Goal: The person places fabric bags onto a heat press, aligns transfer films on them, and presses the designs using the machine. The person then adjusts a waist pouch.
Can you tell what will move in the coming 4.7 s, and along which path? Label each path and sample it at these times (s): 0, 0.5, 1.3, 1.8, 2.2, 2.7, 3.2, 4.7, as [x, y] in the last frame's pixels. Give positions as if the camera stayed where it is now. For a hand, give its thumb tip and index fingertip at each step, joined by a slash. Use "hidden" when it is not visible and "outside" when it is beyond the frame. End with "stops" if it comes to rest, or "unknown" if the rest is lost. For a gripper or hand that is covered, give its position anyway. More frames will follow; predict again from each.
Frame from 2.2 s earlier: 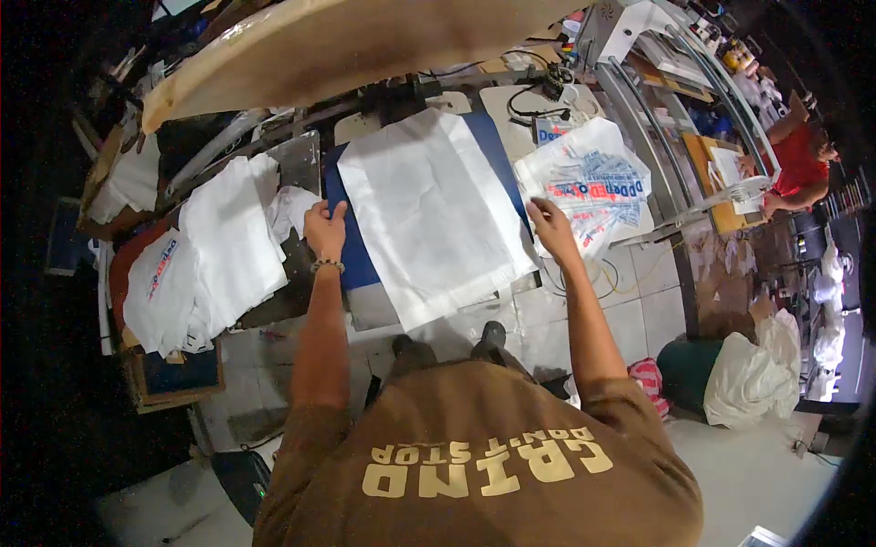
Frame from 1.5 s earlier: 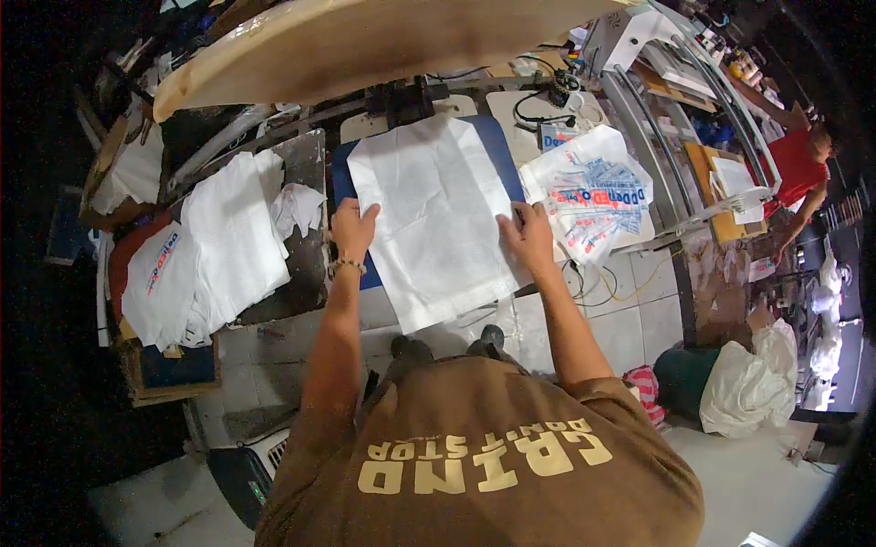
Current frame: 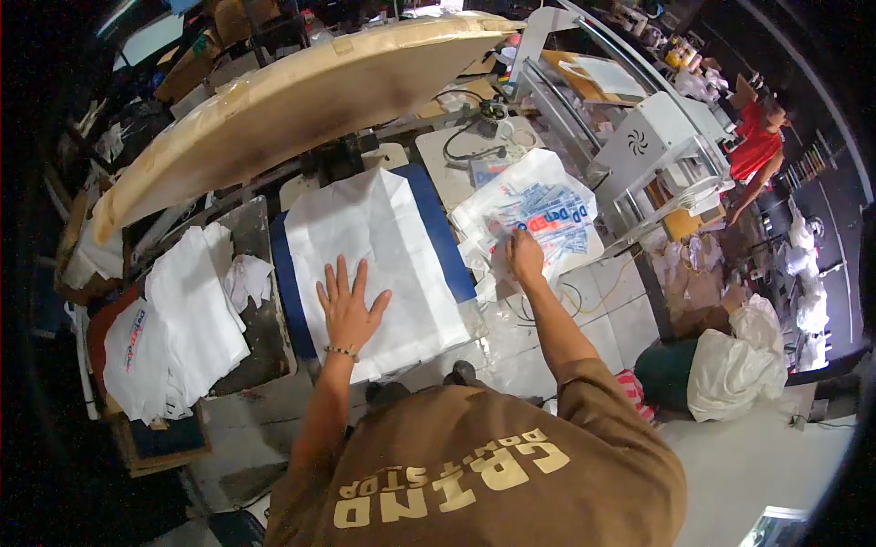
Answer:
clear transfer film with blue and red logo: [545, 222] [545, 227] [356, 257] [361, 262] [366, 267] hidden hidden hidden
heat press upper platen with lever handle: [304, 109] [304, 109] [304, 109] [315, 168] [327, 215] [381, 275] [385, 267] [378, 269]
right hand: [508, 240]/[512, 232] [531, 226]/[533, 222] [363, 297]/[362, 266] unknown

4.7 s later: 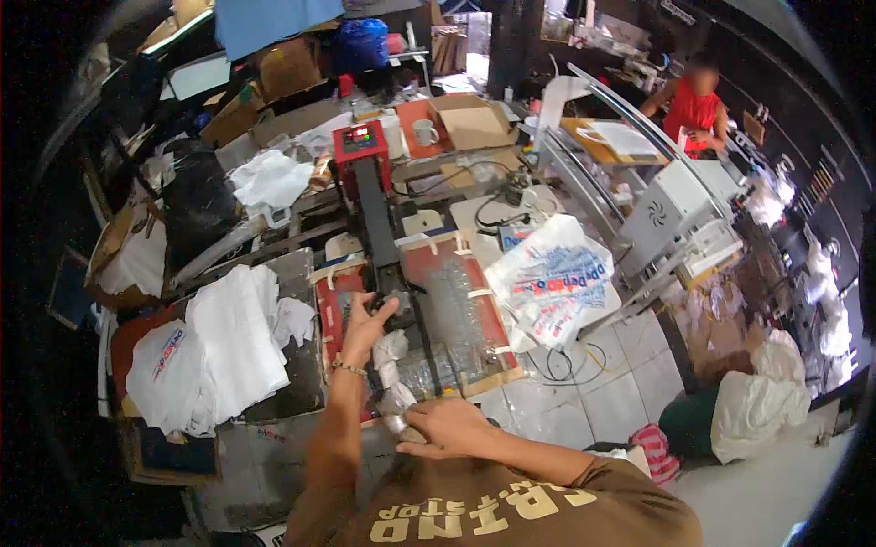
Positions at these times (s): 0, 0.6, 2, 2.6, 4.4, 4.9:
heat press upper platen with lever handle: [415, 321] [407, 324] [408, 326] [406, 326] hidden [345, 180]

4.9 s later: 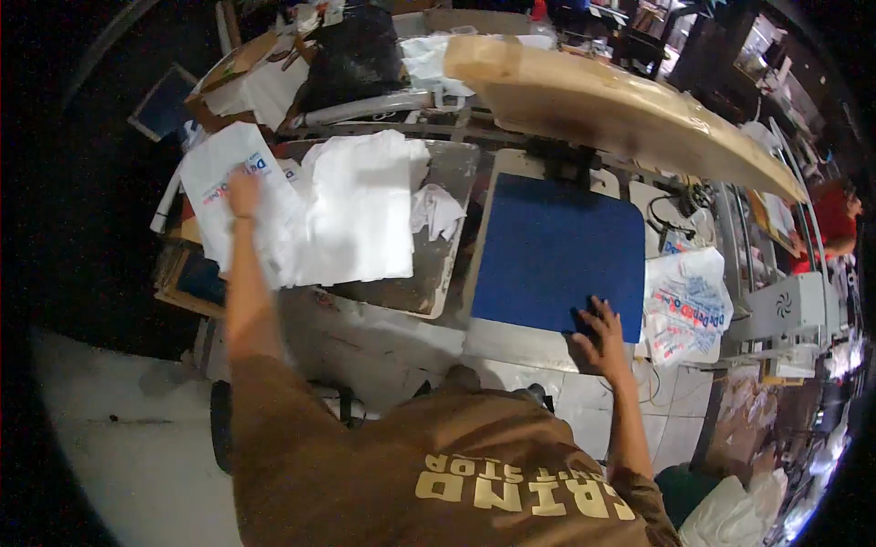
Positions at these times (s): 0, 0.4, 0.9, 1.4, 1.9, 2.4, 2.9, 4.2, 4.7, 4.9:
white fabric tote bag: [239, 191] [249, 209] stops
white fabric tote bag: [359, 208] [354, 207] [415, 228] [576, 323] [578, 284] stops
clear transfer film with blue and red logo: hidden hidden hidden hidden [693, 312] [693, 312] [695, 312] [598, 268] [592, 263] hidden
heat press upper platen with lever handle: [623, 112] [623, 112] [623, 112] [623, 112] [623, 112] [623, 112] [623, 112] [623, 112] [623, 112] [623, 151]
left hand: [260, 172]/[250, 171] [390, 216]/[387, 219] [437, 282]/[428, 277] [519, 274]/[520, 260] [537, 237]/[524, 221] [546, 252]/[524, 225] [566, 290]/[561, 258] [545, 249]/[540, 228] [706, 21]/outside unknown
right hand: [581, 334]/[587, 312] [567, 332]/[576, 312] [457, 251]/[453, 240] [644, 325]/[613, 314] [598, 398]/[573, 410] [645, 314]/[670, 300] [648, 307]/[657, 303] [574, 304]/[588, 275] [569, 293]/[578, 264] unknown

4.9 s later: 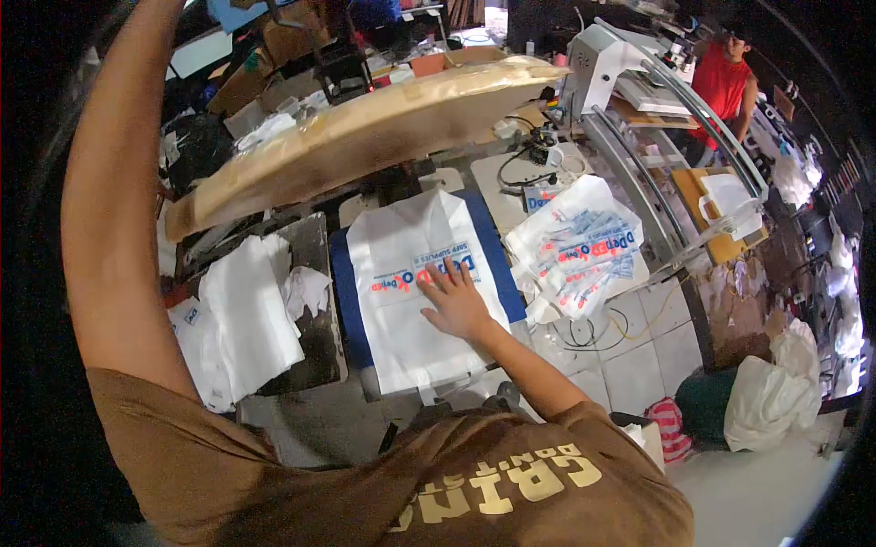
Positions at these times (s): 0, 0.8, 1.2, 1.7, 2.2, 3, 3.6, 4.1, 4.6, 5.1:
heat press upper platen with lever handle: [371, 179] [437, 301] [435, 294] stops

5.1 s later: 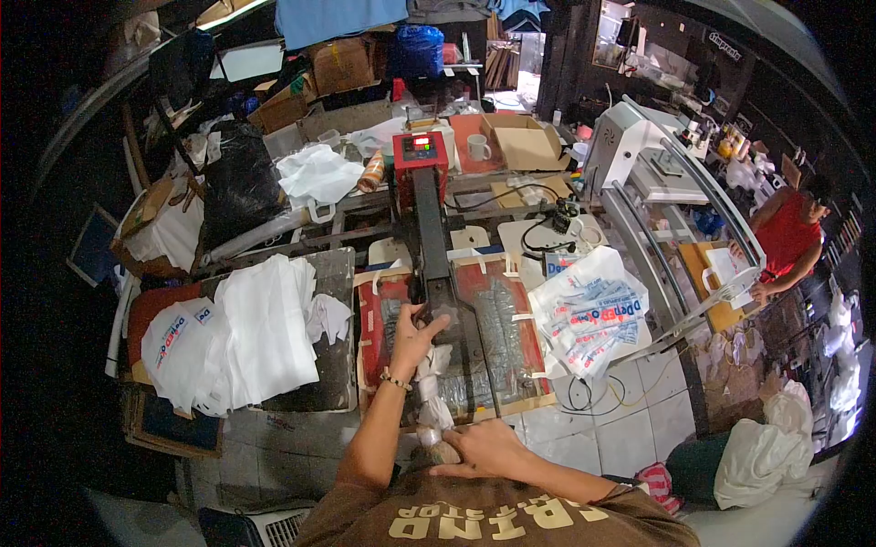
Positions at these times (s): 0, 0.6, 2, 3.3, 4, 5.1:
heat press upper platen with lever handle: [453, 336] [453, 337] hidden [417, 185] stops

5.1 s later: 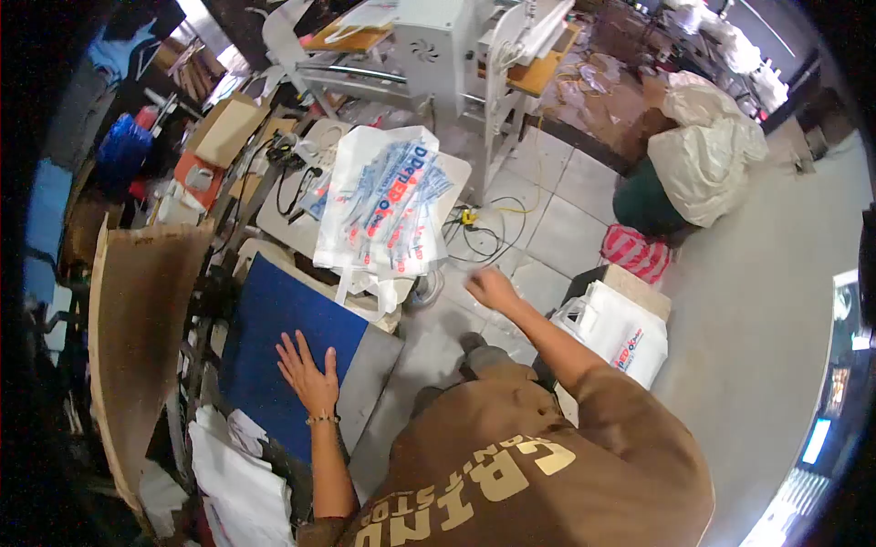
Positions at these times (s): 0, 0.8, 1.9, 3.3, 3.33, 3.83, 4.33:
white fabric tote bag: [239, 485] [235, 488] [262, 432] [288, 362] stops
clear transfer film with blue and red logo: hidden [404, 185] [404, 185] [404, 185] [404, 185] [410, 188] [389, 203]
left hand: [327, 349]/[297, 330] [248, 464]/[243, 477] [257, 475]/[255, 469] [300, 392]/[267, 385] [301, 392]/[268, 384] unknown
right hand: [468, 284]/[474, 282] [362, 236]/[360, 219] [276, 424]/[278, 414] [373, 249]/[376, 214] [373, 248]/[376, 215] [377, 226]/[390, 224] [333, 261]/[329, 250]

